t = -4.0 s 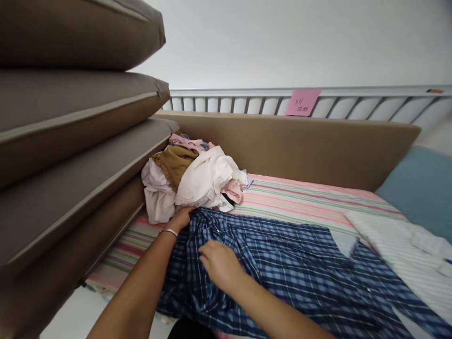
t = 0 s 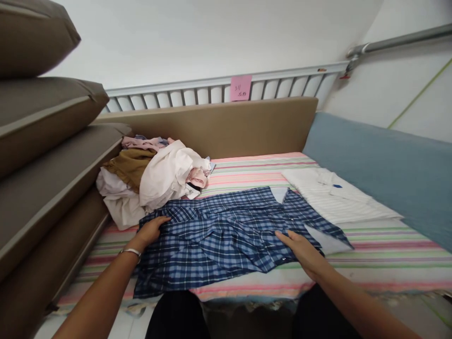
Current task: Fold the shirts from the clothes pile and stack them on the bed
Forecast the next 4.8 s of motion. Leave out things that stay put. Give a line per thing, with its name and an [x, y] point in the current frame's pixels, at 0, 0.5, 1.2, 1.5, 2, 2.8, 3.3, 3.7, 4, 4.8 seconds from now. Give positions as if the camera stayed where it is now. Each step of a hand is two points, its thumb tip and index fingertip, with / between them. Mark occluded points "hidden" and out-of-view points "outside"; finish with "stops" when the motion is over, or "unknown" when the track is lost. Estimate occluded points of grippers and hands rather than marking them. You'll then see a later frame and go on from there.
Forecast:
left hand: [157, 230]/[170, 219] [166, 214]/[167, 215] [175, 200]/[174, 204] [170, 205]/[171, 204] [171, 202]/[171, 200] [209, 224]/[205, 212] [171, 200]/[174, 195] [160, 197]/[166, 191] [152, 215]/[162, 207] [155, 207]/[161, 207]
right hand: [276, 230]/[276, 232] [271, 259]/[274, 267] [272, 192]/[277, 200] [263, 200]/[265, 197] [269, 192]/[267, 186] [237, 214]/[237, 204] [237, 214]/[237, 204] [237, 214]/[237, 205] [242, 208]/[240, 202] [262, 194]/[266, 197]

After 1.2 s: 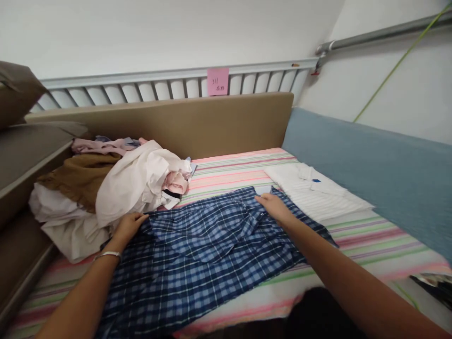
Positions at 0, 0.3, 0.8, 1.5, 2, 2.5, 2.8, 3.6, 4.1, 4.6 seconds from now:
blue plaid shirt: [208, 250] [208, 250] [214, 253] [215, 253] [216, 250] [214, 249] [202, 253] [214, 250] stops
left hand: [148, 216]/[147, 219] [142, 222]/[144, 219] [143, 218]/[144, 215] [189, 242]/[185, 225] [142, 217]/[146, 209] [128, 213]/[137, 204] [117, 238]/[131, 226] [122, 227]/[132, 225] [126, 222]/[130, 223] [134, 216]/[136, 217]
right hand: [257, 197]/[262, 205] [248, 205]/[249, 201] [253, 195]/[251, 189] [221, 222]/[221, 211] [221, 223]/[221, 211] [222, 223]/[221, 211] [226, 217]/[224, 209] [247, 197]/[250, 200] [254, 189]/[257, 189] [247, 195]/[249, 189]

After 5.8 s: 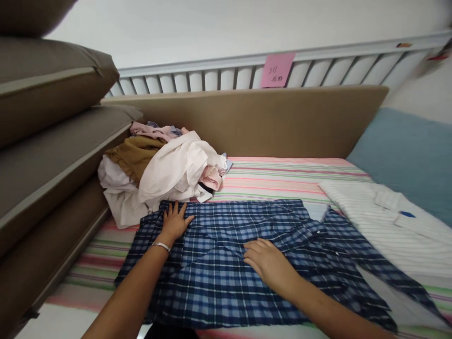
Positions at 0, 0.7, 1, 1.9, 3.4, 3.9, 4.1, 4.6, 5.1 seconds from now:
blue plaid shirt: [247, 259] [250, 243] [248, 240] [251, 257] [225, 247] [227, 257] [233, 259] [239, 264] [238, 267]
left hand: [192, 216]/[185, 204] [223, 228]/[216, 211] [223, 227]/[217, 212] [317, 220]/[301, 209] [255, 225]/[251, 221] [246, 229]/[236, 214] [300, 259]/[287, 240] [308, 290]/[296, 265] [305, 286]/[299, 272]
right hand: [249, 255]/[245, 260] [270, 214]/[270, 205] [273, 214]/[273, 204] [449, 320]/[434, 306] [288, 250]/[278, 237] [321, 249]/[321, 233] [322, 248]/[318, 229] [319, 243]/[308, 224] [308, 270]/[293, 255]

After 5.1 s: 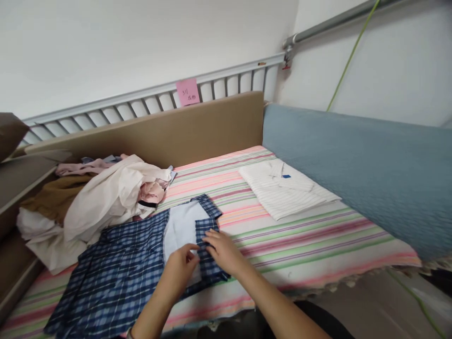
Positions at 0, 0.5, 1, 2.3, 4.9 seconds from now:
blue plaid shirt: [145, 264] [147, 252] [145, 255] [156, 258] [153, 264]
left hand: [198, 257]/[201, 248] [214, 215]/[215, 215] [218, 211]/[217, 212] [204, 191]/[200, 193] outside
right hand: [208, 244]/[202, 236] [203, 251]/[196, 239] [204, 249]/[198, 238] [217, 218]/[213, 218] unknown

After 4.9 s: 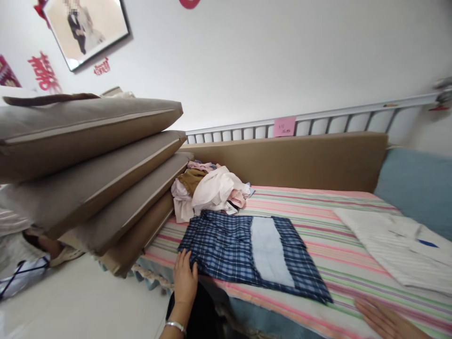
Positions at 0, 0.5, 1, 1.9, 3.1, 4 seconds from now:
blue plaid shirt: [242, 249] [237, 246] [244, 248] [263, 252] [267, 250] [268, 250]
left hand: [193, 261]/[191, 251] [183, 270]/[182, 265] [190, 268]/[189, 262] [199, 268]/[196, 262] [237, 260]/[227, 243] [279, 231]/[269, 225]

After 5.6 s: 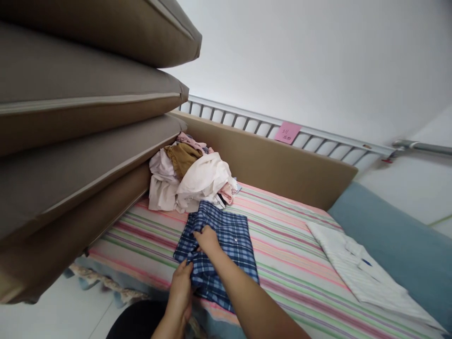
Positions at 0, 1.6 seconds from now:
blue plaid shirt: [222, 252] [220, 227]
left hand: [191, 260]/[191, 255] [224, 200]/[222, 195]
right hand: [195, 230]/[198, 230] [276, 265]/[269, 259]

